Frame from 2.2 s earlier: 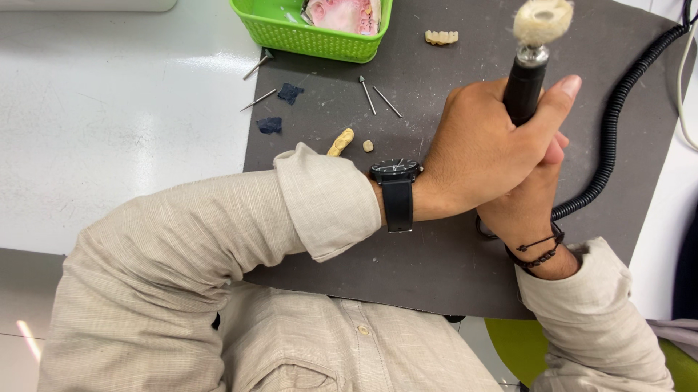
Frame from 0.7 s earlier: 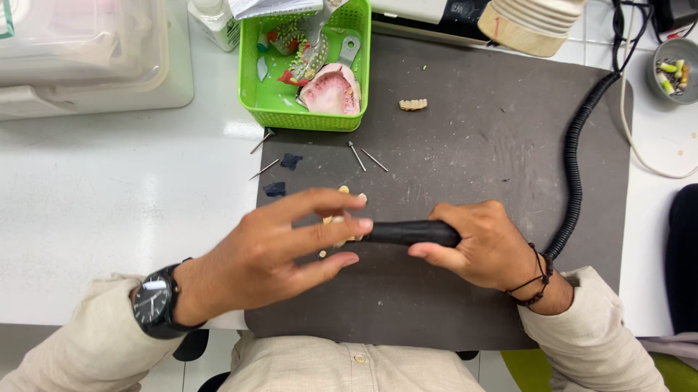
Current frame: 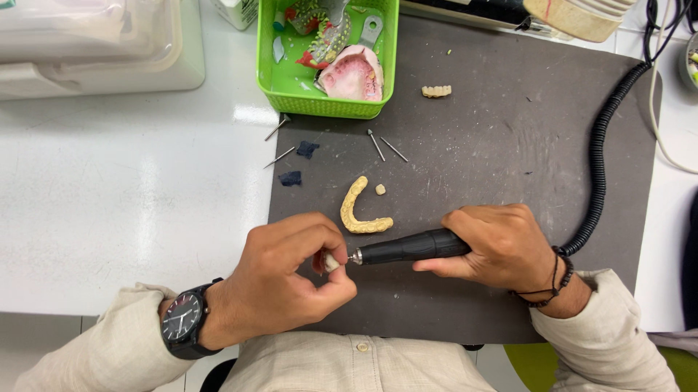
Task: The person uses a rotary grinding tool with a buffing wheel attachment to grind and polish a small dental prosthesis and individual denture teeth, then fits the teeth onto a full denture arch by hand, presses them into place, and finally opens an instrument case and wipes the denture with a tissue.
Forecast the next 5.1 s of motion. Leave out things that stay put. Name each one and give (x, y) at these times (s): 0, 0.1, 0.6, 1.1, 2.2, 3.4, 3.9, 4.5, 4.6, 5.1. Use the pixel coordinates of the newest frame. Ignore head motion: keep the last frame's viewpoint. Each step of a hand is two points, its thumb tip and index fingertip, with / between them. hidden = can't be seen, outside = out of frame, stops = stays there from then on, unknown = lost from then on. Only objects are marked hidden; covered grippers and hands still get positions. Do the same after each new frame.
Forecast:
black rotary handpiece: (425, 246) (428, 247) (439, 247) (527, 187) (504, 141) (478, 142) stops
fluffy buffing wheel attachment: (332, 261) (334, 264) (338, 268) (273, 233) (311, 133) stops
yellow U-shaped dental arch: (351, 217) (351, 217) (351, 217) (351, 217) (351, 217) (351, 217) (351, 217) (351, 217) (351, 217) (357, 183)
ivory molar crown: (381, 189) (381, 189) (381, 189) (381, 189) hidden (394, 224) (395, 223) (385, 223) (382, 224) hidden
left hand: (339, 267)/(334, 258) (340, 267)/(334, 258) (341, 268)/(335, 260) (285, 221)/(279, 221) (384, 188)/(391, 180) (372, 192)/(371, 174) (372, 191)/(369, 178) (368, 205)/(376, 195) (366, 209)/(376, 201) (372, 212)/(394, 187)
right hand: (420, 271)/(456, 237) (422, 267)/(461, 232) (430, 261)/(475, 222) (503, 191)/(556, 172) (495, 154)/(540, 161) (390, 200)/(389, 174) (387, 193)/(390, 175) (392, 205)/(399, 184) (392, 210)/(397, 186) (392, 212)/(390, 191)

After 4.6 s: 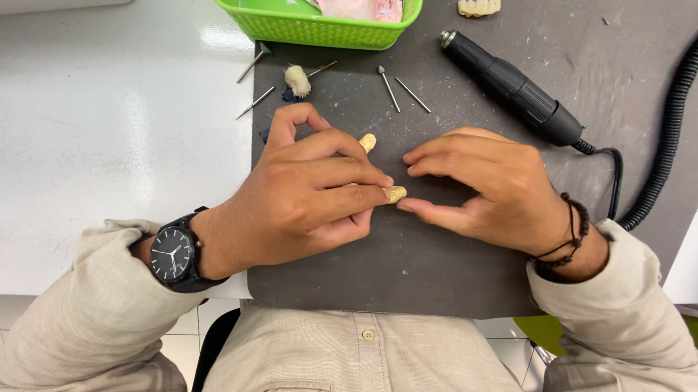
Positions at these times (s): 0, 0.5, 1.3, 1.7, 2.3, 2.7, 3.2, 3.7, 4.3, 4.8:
yellow U-shaped dental arch: (365, 152) (355, 167) (357, 168) (369, 172) (377, 166) (368, 158) stops
tiny ivory denture tooth: hidden hidden hidden (347, 242) (393, 188) hidden hidden hidden hidden hidden
left hand: (373, 206)/(387, 199) (381, 206)/(413, 177) (389, 229)/(424, 182) (339, 267)/(357, 251) (392, 195)/(399, 183) (387, 177)/(400, 152) (383, 177)/(396, 154) (382, 170)/(390, 152) stops
right hand: (408, 204)/(417, 173) (407, 203)/(407, 179) (405, 208)/(413, 187) (410, 217)/(422, 201) (419, 200)/(430, 177) (418, 173)/(428, 145) (414, 171)/(425, 143) (415, 173)/(427, 146) (417, 180)/(428, 150) (415, 173)/(426, 145)

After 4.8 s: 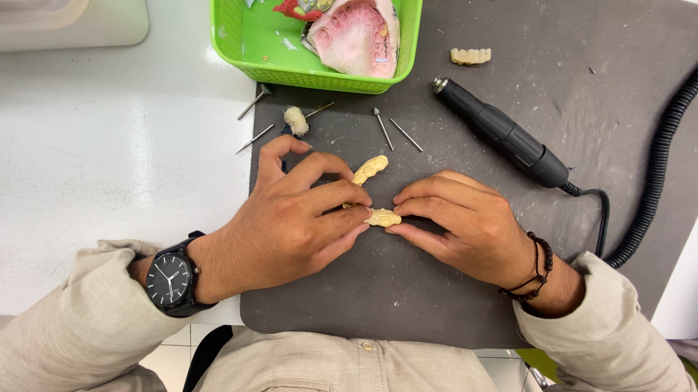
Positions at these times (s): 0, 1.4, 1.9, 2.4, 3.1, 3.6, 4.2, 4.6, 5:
yellow U-shaped dental arch: (358, 199) (358, 214) (359, 215) (356, 206) (355, 205) (355, 231) (371, 310) (370, 306) (381, 266)
left hand: (357, 235)/(364, 219) (356, 244)/(357, 233) (359, 247)/(363, 237) (351, 244)/(358, 232) (348, 240)/(348, 227) (343, 261)/(350, 246) (357, 339)/(376, 324) (354, 326)/(375, 316) (367, 284)/(385, 274)
right hand: (392, 232)/(402, 209) (384, 232)/(389, 219) (393, 229)/(400, 216) (375, 236)/(376, 221) (373, 243)/(374, 231) (377, 252)/(385, 225) (397, 306)/(413, 269) (399, 311)/(412, 278) (403, 287)/(433, 267)

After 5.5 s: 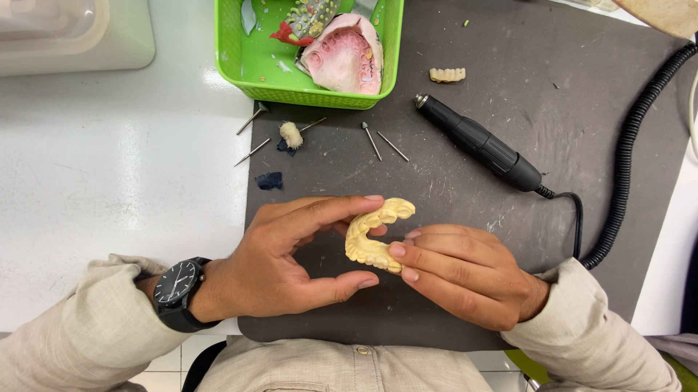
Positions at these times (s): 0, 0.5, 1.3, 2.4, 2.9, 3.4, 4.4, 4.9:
yellow U-shaped dental arch: (361, 240) (366, 246) (365, 243) (362, 242) (354, 205) (339, 178) (384, 237) (359, 186)
left hand: (367, 285)/(376, 197) (366, 278)/(378, 221) (364, 273)/(381, 215) (357, 270)/(381, 208) (360, 237)/(371, 159) (300, 150)/(274, 144) (378, 257)/(391, 247) (333, 224)/(351, 199)
right hand: (415, 279)/(413, 265) (402, 280)/(407, 277) (400, 282)/(405, 274) (403, 284)/(408, 274) (384, 237)/(393, 224) (361, 208)/(364, 180) (408, 246)/(409, 234) (405, 200)/(404, 183)

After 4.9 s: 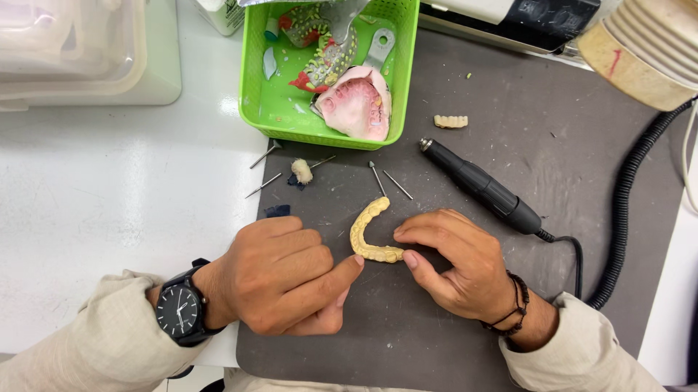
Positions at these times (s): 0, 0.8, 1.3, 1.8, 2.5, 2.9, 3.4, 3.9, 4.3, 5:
yellow U-shaped dental arch: (360, 240) (362, 259) (361, 268) (359, 268) (360, 267) (363, 259) (371, 274) (379, 283) (381, 279) (379, 265)
left hand: (333, 280)/(352, 259) (327, 279)/(345, 271) (330, 281)/(347, 275) (333, 281)/(347, 277) (342, 285)/(355, 278) (357, 301)/(362, 288) (360, 301)/(369, 292) (364, 302)/(386, 285) (370, 301)/(378, 278) (367, 285)/(388, 264)
right hand: (405, 252)/(405, 236) (398, 272)/(403, 251) (393, 287)/(401, 262) (392, 287)/(400, 263) (386, 296)/(399, 265) (384, 287)/(386, 268) (387, 295)/(398, 272) (399, 305)/(407, 267) (400, 304)/(407, 261) (395, 295)/(406, 256)

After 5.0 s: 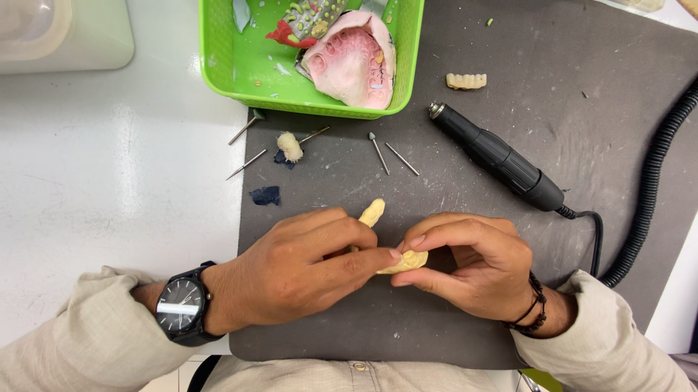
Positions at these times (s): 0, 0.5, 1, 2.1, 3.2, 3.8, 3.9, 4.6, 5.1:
yellow U-shaped dental arch: (384, 250) (376, 259) (381, 264) (387, 249) (377, 253) (392, 283) (391, 284) (389, 290) (392, 283)
left hand: (371, 273)/(396, 252) (375, 284)/(371, 259) (373, 284)/(373, 252) (375, 281)/(398, 211) (371, 265)/(375, 231) (378, 293)/(383, 278) (375, 295)/(385, 278) (374, 307)/(385, 284) (365, 295)/(384, 274)
right hand: (402, 282)/(415, 240) (393, 286)/(388, 259) (396, 291)/(409, 257) (449, 326)/(479, 296) (386, 279)/(396, 228) (384, 283)/(399, 258) (383, 283)/(399, 258) (383, 290)/(401, 262) (394, 291)/(400, 255)

